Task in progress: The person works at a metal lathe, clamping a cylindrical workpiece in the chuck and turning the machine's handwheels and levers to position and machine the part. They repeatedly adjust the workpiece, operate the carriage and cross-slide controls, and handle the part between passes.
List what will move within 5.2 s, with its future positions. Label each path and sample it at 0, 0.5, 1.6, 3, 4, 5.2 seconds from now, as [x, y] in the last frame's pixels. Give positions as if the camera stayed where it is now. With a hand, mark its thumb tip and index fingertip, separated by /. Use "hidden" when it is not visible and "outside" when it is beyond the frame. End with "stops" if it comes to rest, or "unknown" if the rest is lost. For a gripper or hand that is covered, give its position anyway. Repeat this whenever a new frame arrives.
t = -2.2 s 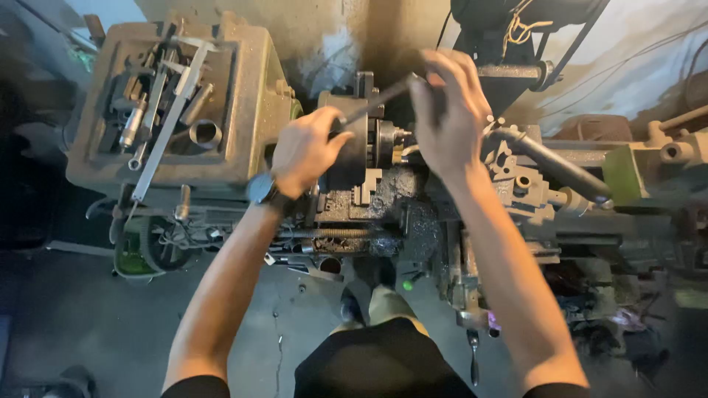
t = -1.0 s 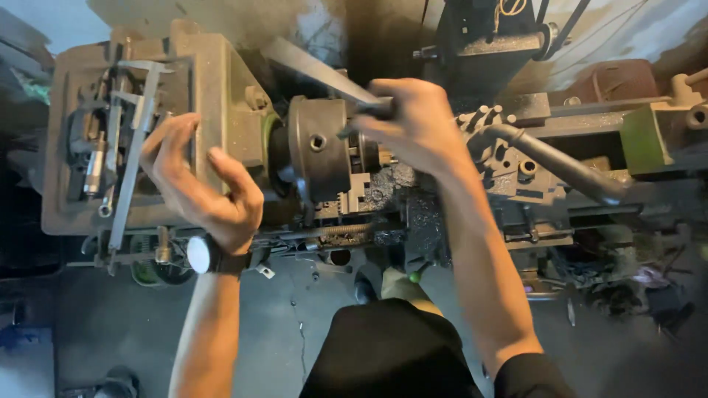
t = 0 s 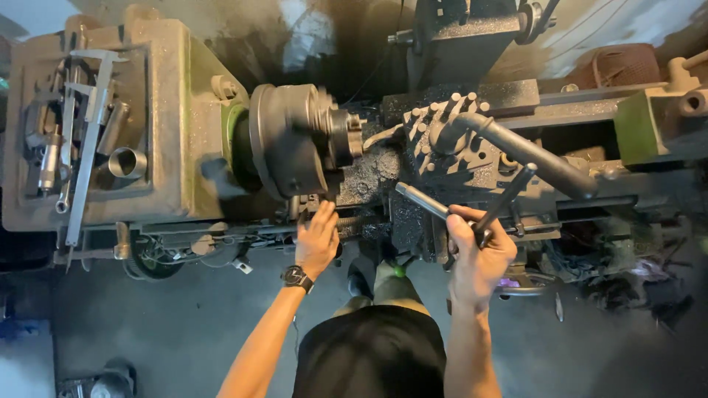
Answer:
T-handle chuck key: [469, 219] [449, 202] [268, 77] [258, 106] [461, 289] [265, 86]
steel lathe chuck: [292, 139] [291, 138] [225, 167] [276, 186] [298, 123] [280, 144]
round metal workpiece with studs: [345, 137] [346, 139] [288, 163] [325, 172] [351, 124] [333, 137]
left hand: [333, 228]/[335, 214] [319, 159]/[298, 140] [267, 197]/[184, 151] [239, 162]/[223, 145] [321, 52]/[307, 41] [215, 160]/[188, 119]
right hand: [453, 219]/[456, 212] [428, 207]/[432, 198] [278, 113]/[255, 114] [261, 145]/[242, 127] [448, 301]/[447, 293] [243, 126]/[243, 103]

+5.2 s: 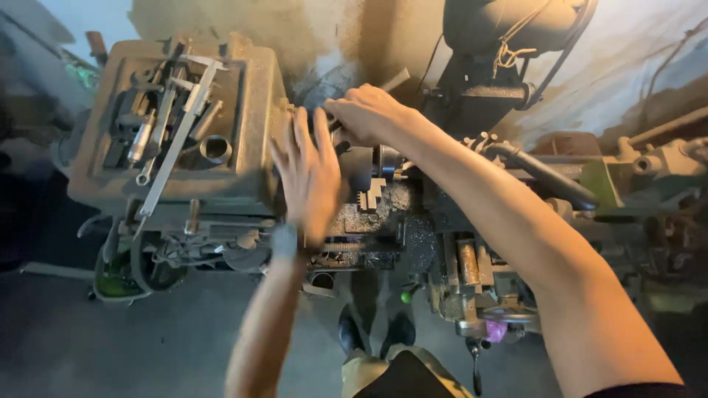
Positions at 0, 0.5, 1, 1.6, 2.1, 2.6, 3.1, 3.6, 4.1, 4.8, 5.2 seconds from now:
T-handle chuck key: [352, 113] [364, 103] [356, 103] [389, 286] [363, 248] [351, 231] stops
steel lathe chuck: [350, 166] [350, 166] [350, 166] [350, 166] [350, 166] [344, 169] [347, 149] [315, 165] stops
round metal workpiece with studs: [387, 163] [387, 163] [387, 163] [387, 163] [387, 163] [392, 170] [404, 147] [420, 165] stops
cross-slide ball crank: [473, 343] [473, 343] [473, 343] [473, 343] [473, 343] [473, 343] [473, 343] [473, 343] [473, 343] [468, 370] [479, 345]
left hand: [325, 157]/[317, 120] [331, 102]/[318, 101] [325, 89]/[323, 83] [371, 286]/[391, 267] [343, 250]/[342, 248] [382, 115]/[368, 103] [389, 112]/[377, 106] [399, 279]/[394, 258] [491, 343]/[455, 320] [463, 378]/[459, 367] [450, 381]/[444, 378]
right hand: [342, 137]/[345, 119] [376, 115]/[406, 98] [376, 113]/[402, 97] [533, 254]/[531, 244] [457, 269]/[455, 263] [417, 247]/[419, 227] [421, 280]/[420, 264] [457, 324]/[458, 310] [542, 319]/[565, 308] [506, 358]/[507, 349] [509, 350]/[503, 347]

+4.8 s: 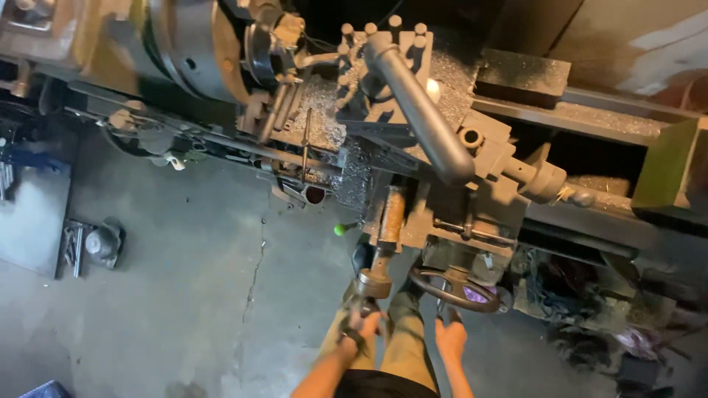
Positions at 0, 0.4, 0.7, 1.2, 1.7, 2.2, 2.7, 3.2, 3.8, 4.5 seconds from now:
large carriage handwheel: [455, 289] [420, 271] [420, 271] [420, 271] [420, 271] [420, 271] [441, 278] [438, 273] [447, 288] [450, 290]
cross-slide ball crank: [368, 304] [343, 281] [343, 281] [343, 281] [343, 281] [350, 284] [356, 288] [354, 288] [360, 296] [358, 281]
small metal switch lever: [175, 163] [175, 163] [175, 163] [167, 147] [176, 150] [178, 133] stops
left hand: [376, 310]/[378, 300] [334, 303]/[336, 299] [246, 230]/[250, 227] [210, 158]/[223, 161] [208, 155]/[220, 157] [291, 240]/[311, 251] [357, 284]/[351, 276] [359, 290]/[348, 280] [361, 297]/[354, 307] [365, 296]/[364, 284]
right hand: [435, 313]/[445, 306] [369, 297]/[370, 293] [204, 64]/[196, 60] unknown

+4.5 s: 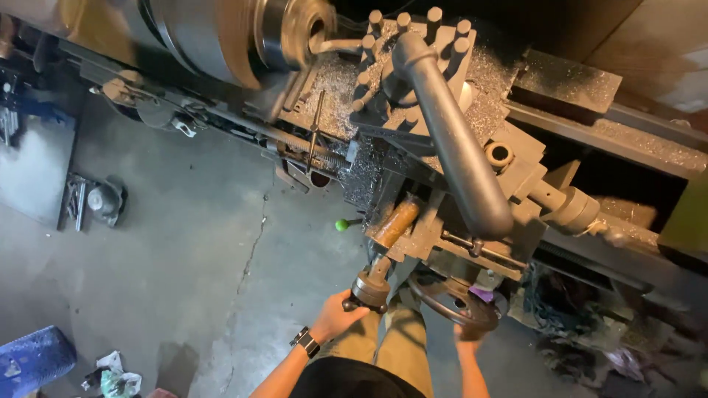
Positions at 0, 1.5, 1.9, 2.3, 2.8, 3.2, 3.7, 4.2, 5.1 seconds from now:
large carriage handwheel: [454, 301] [448, 297] [444, 286] [444, 288] [447, 289] [442, 289] [448, 297] [443, 288] [444, 296]
cross-slide ball crank: [361, 302] [361, 307] [363, 301] [362, 303] [362, 298] [352, 290] [366, 325] [350, 308] [349, 300]
left hand: [366, 312]/[366, 298] [364, 288]/[376, 289] [360, 276]/[375, 275] [361, 277]/[373, 273] [366, 276]/[366, 275] [349, 285]/[354, 282] [367, 317]/[352, 298] [346, 310]/[344, 290] [208, 146]/[224, 144]
right hand: [458, 312]/[461, 310] [467, 317]/[484, 305] [447, 302]/[466, 300] [420, 287]/[450, 292] [421, 288]/[451, 292] [432, 302]/[474, 295] [406, 315]/[405, 307] [466, 320]/[467, 325] [261, 274]/[279, 261]

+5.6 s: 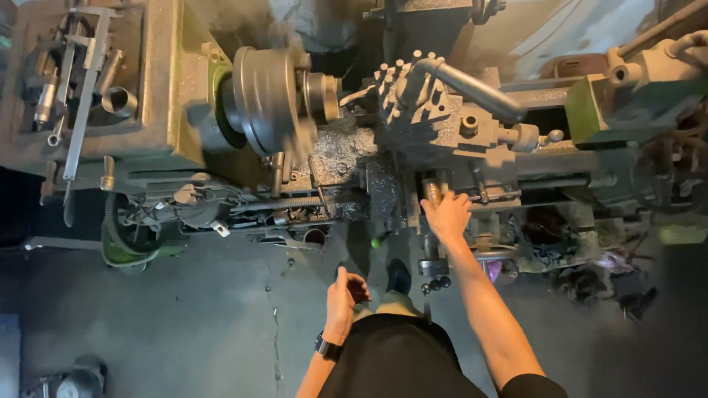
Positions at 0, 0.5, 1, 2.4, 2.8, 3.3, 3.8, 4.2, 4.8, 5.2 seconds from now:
steel lathe chuck: [271, 99] [271, 99] [271, 99] [271, 99] [271, 99] [274, 112] [278, 130] [292, 89] [276, 104] [276, 119]
round metal workpiece with studs: [322, 97] [322, 97] [322, 97] [322, 97] [322, 97] [317, 115] [319, 136] [336, 95] [328, 105] [329, 119]
brass cylinder with bore: [434, 197] [422, 214] [407, 248] [381, 266] [390, 267] [371, 231] [374, 232] [384, 210] [378, 202] [383, 194]
left hand: [339, 268]/[361, 283] [379, 267]/[386, 273] [373, 265]/[380, 266] [336, 254]/[344, 256] [308, 210]/[318, 215] [277, 48]/[267, 42] [317, 73]/[303, 71] [307, 75]/[291, 54] [317, 157]/[300, 129] [316, 176]/[313, 162]
right hand: [423, 202]/[447, 193] [422, 214]/[418, 220] [391, 251]/[395, 243] [364, 266]/[370, 271] [373, 266]/[376, 268] [356, 236]/[361, 228] [362, 240]/[368, 234] [365, 215]/[373, 213] [361, 201]/[366, 201] [366, 194]/[371, 195]

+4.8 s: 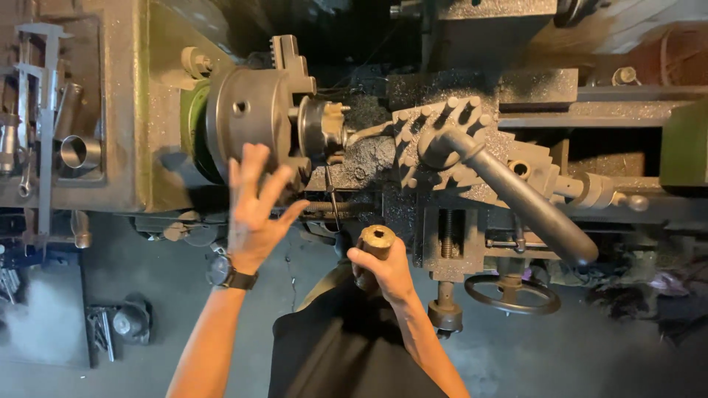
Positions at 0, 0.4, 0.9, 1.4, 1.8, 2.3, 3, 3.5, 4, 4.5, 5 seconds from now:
steel lathe chuck: [252, 125] [262, 125] [276, 112] [345, 121] [337, 123] [277, 120] [255, 116] [254, 144] stops
round metal workpiece with studs: [322, 127] [328, 127] [329, 110] [388, 135] [379, 139] [329, 116] [323, 113] [327, 137] stops
brass cylinder with bore: [374, 252] [382, 242] [341, 154] [245, 53] [236, 70] [355, 250] [406, 335] [400, 335] [437, 283] [450, 261] hidden
left hand: [302, 198]/[280, 168] [308, 202]/[303, 188] [296, 197]/[278, 182] [288, 154]/[305, 137] [286, 156]/[305, 136] [275, 198]/[288, 202] [286, 26]/[273, 24] [328, 264]/[325, 243] [357, 298]/[355, 285] [335, 310]/[335, 299] [260, 260]/[269, 254]
right hand: [353, 252]/[360, 249] [361, 241]/[367, 240] [309, 169]/[322, 149] [229, 78]/[237, 64] [226, 90]/[232, 73] [330, 260]/[339, 251] [379, 341]/[391, 336] [378, 333]/[385, 328] [424, 281]/[436, 269] [437, 262]/[461, 254] [314, 139]/[320, 116]

